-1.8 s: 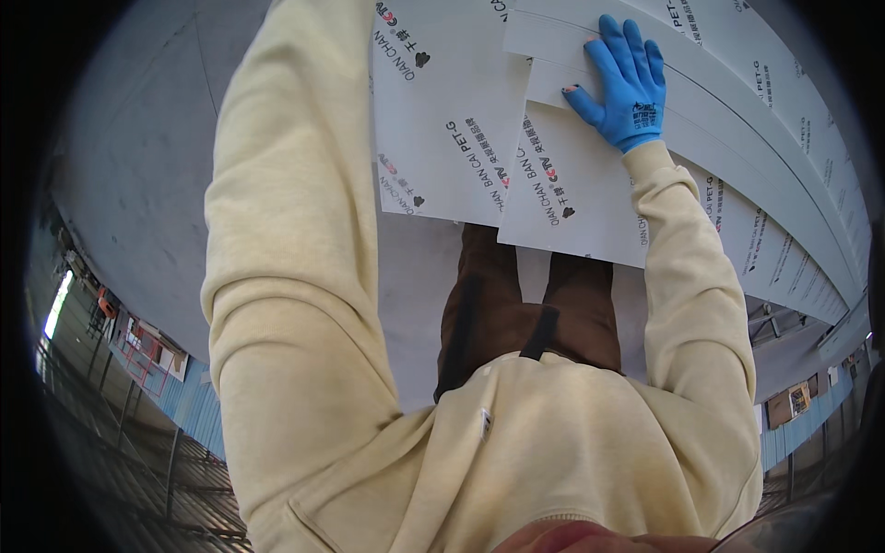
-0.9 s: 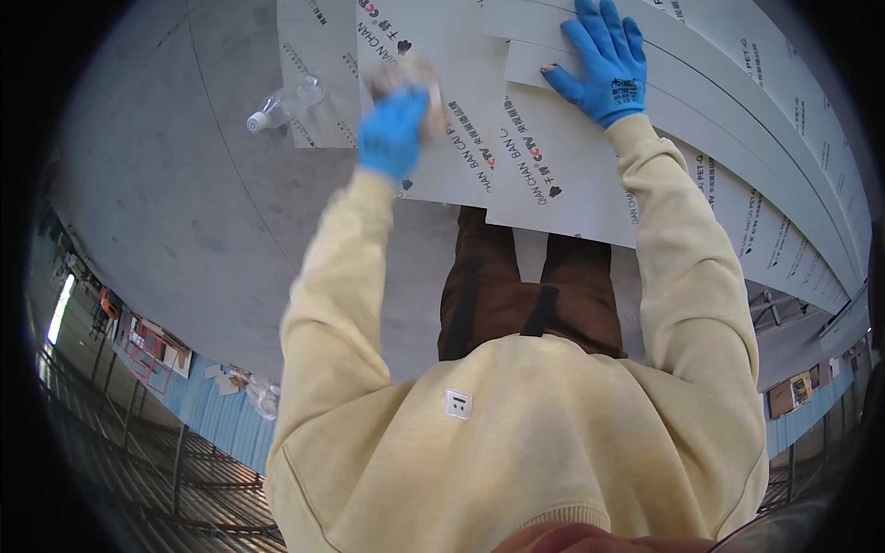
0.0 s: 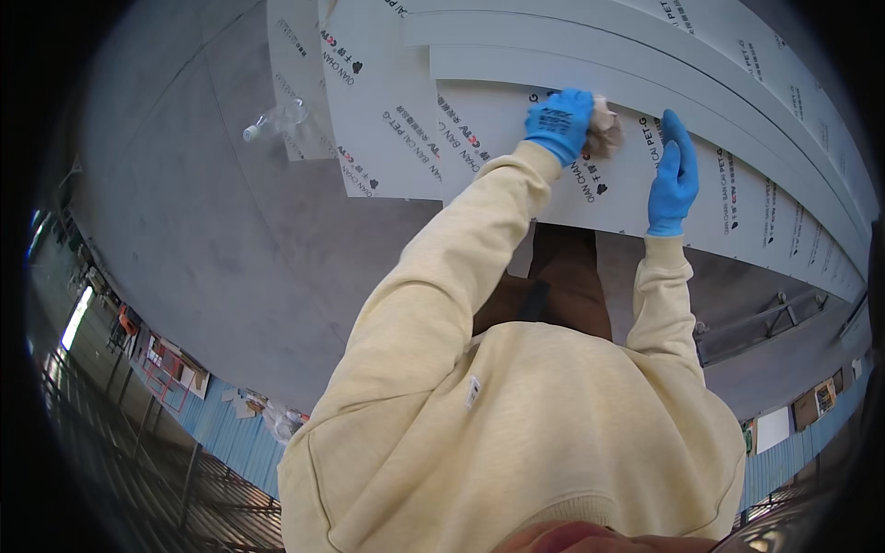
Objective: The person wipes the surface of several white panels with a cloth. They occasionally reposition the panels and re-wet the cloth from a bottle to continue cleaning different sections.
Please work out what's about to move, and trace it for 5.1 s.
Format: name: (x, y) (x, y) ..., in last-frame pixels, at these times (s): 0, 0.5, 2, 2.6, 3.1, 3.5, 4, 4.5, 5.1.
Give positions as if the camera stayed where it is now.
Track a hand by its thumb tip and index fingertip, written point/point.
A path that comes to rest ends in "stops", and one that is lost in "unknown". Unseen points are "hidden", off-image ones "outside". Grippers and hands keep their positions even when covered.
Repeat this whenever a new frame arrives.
beige cleaning cloth: (602, 127) (390, 296) (378, 174) (370, 159) (587, 162) (663, 201) (724, 169) (419, 248) (404, 281)
left hand: (575, 118)/(580, 96) (376, 271)/(370, 279) (367, 179)/(360, 167) (357, 153)/(352, 151) (584, 178)/(570, 157) (657, 216)/(645, 186) (493, 218)/(487, 210) (382, 270)/(382, 261) (371, 249)/(373, 239)
right hand: (670, 141)/(672, 114) (630, 138)/(629, 108) (507, 206)/(510, 199) (558, 208)/(557, 200) (625, 174)/(593, 158) (690, 201)/(677, 177) (714, 162)/(720, 167) (435, 237)/(421, 221) (417, 280)/(411, 282)

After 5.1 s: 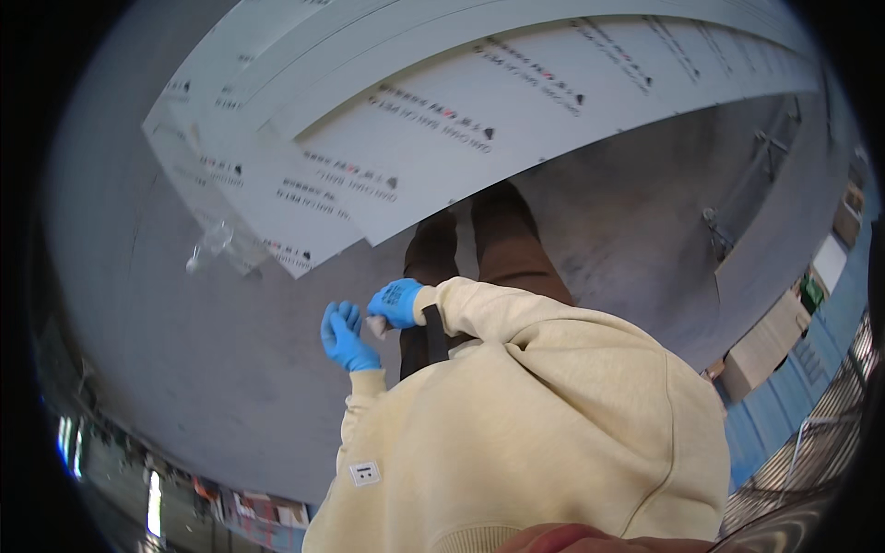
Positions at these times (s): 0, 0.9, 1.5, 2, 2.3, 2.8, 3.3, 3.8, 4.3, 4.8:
beige cleaning cloth: (378, 325) (697, 93) (567, 135) (457, 184) (338, 154) (374, 194) (681, 51) (596, 69) (761, 73) (718, 82)
left hand: (335, 312)/(335, 303) (527, 178)/(520, 172) (490, 220)/(484, 215) (471, 279)/(461, 276) (453, 291)/(448, 287) (447, 290)/(447, 285) (511, 199)/(492, 186) (535, 111)/(479, 93) (518, 123)/(465, 107) (664, 67)/(645, 38)
right hand: (389, 318)/(385, 323) (687, 102)/(690, 91) (563, 149)/(560, 140) (455, 207)/(446, 198) (337, 188)/(330, 184) (379, 218)/(372, 216) (676, 48)/(675, 46) (600, 87)/(599, 80) (755, 70)/(751, 67) (721, 95)/(719, 91)

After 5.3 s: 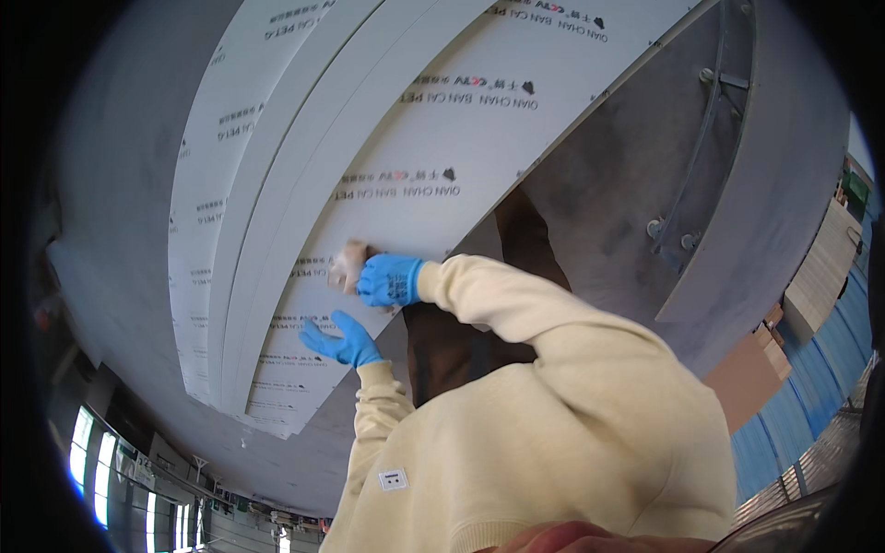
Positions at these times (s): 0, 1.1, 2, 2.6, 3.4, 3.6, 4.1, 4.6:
beige cleaning cloth: (350, 267) outside outside hidden hidden hidden hidden (760, 14)
right hand: (376, 291)/(378, 287) outside outside unknown

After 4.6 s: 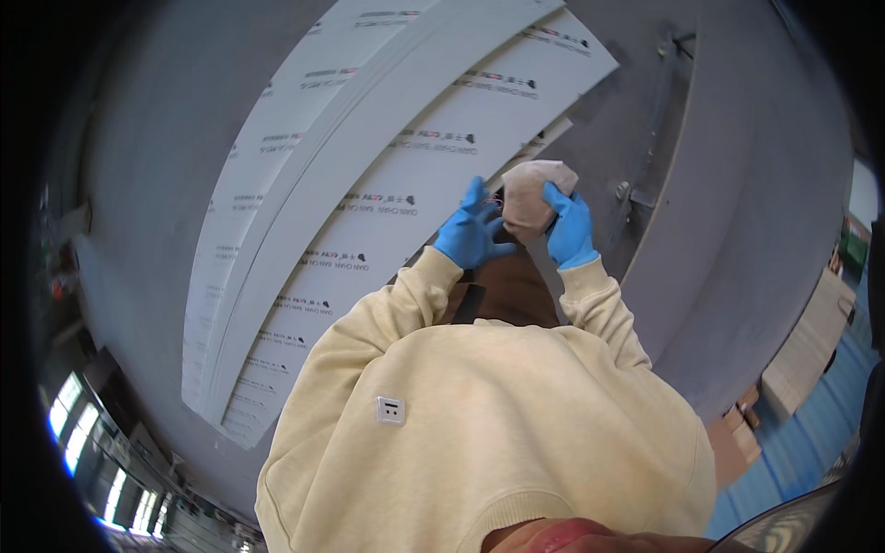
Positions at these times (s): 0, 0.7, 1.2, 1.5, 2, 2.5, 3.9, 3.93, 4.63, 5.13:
beige cleaning cloth: (532, 196) (352, 230) (353, 221) (365, 228) (335, 235) (347, 244) (361, 295) (362, 297) (376, 294) (384, 294)
long narrow white panel strip: (301, 241) (301, 241) (352, 185) (352, 199) (304, 257) (305, 279) (318, 322) (318, 323) (324, 335) (339, 325)
left hand: (470, 180)/(499, 193) (358, 222)/(340, 225) (360, 223)/(345, 214) (371, 233)/(354, 219) (342, 245)/(330, 230) (349, 258)/(341, 246) (357, 311)/(348, 301) (358, 310)/(350, 302) (368, 302)/(363, 298) (380, 305)/(370, 298)
right hand: (550, 181)/(541, 173) (410, 145)/(389, 122) (411, 155)/(391, 125) (420, 162)/(400, 134) (415, 148)/(388, 136) (437, 161)/(407, 148) (460, 203)/(434, 195) (460, 203)/(434, 195) (470, 195)/(445, 193) (470, 199)/(447, 191)

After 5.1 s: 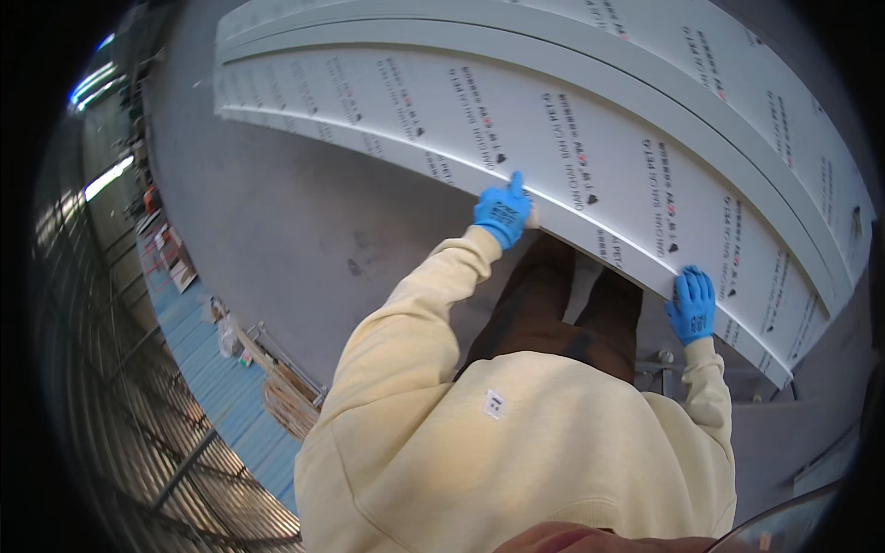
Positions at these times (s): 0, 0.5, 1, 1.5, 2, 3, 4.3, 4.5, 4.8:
beige cleaning cloth: (532, 217) (508, 209) (552, 190) (572, 117) (557, 136) (544, 143) (582, 179) stops
long narrow white panel strip: (519, 50) (541, 60) (523, 60) (498, 75) (487, 101) (453, 106) (479, 134) stops
left hand: (517, 218)/(517, 199) (503, 230)/(498, 210) (551, 173)/(555, 166) (553, 95)/(568, 89) (525, 120)/(548, 110) (531, 120)/(515, 126) (568, 158)/(566, 158) stops
right hand: (675, 298)/(681, 276) (715, 175)/(733, 147) (713, 173)/(728, 153) (705, 210)/(723, 191) (702, 246)/(698, 212) (670, 257)/(688, 215) (700, 266)/(719, 233) stops

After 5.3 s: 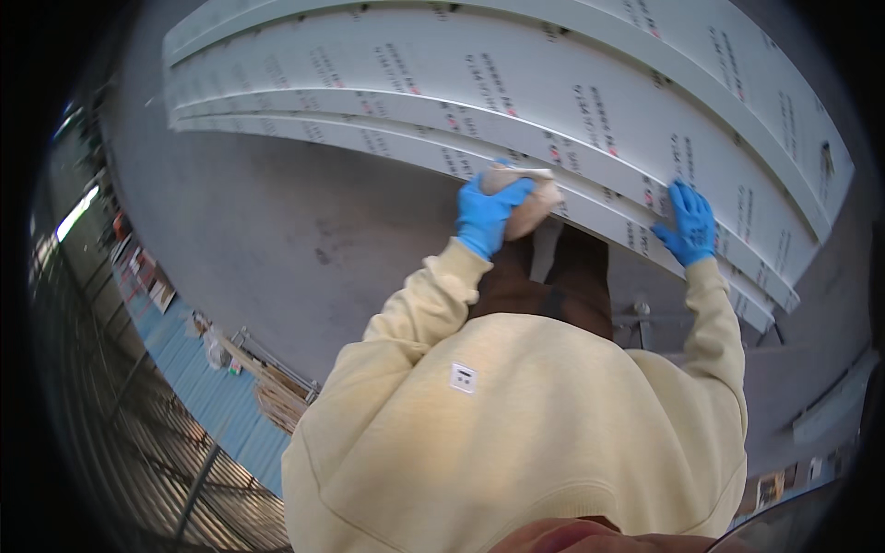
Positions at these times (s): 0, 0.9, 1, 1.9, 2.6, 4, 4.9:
beige cleaning cloth: (527, 199) (518, 177) (516, 172) (497, 40) (497, 68) (553, 157) (498, 113)
long narrow white panel strip: (456, 120) (559, 165) (566, 168) (406, 117) stops
long narrow white panel strip: (512, 4) (512, 4) (512, 4) (426, 30) (415, 67) (454, 90) (581, 151)
left hand: (524, 181)/(511, 166) (520, 192)/(511, 164) (523, 188)/(511, 159) (469, 29)/(486, 26) (482, 50)/(469, 74) (538, 134)/(523, 122) (500, 127)/(487, 88)
right hand: (657, 226)/(672, 185) (633, 240)/(649, 198) (636, 228)/(653, 185) (672, 157)/(681, 114) (654, 176)/(652, 155) (674, 203)/(689, 170) (664, 216)/(698, 200)

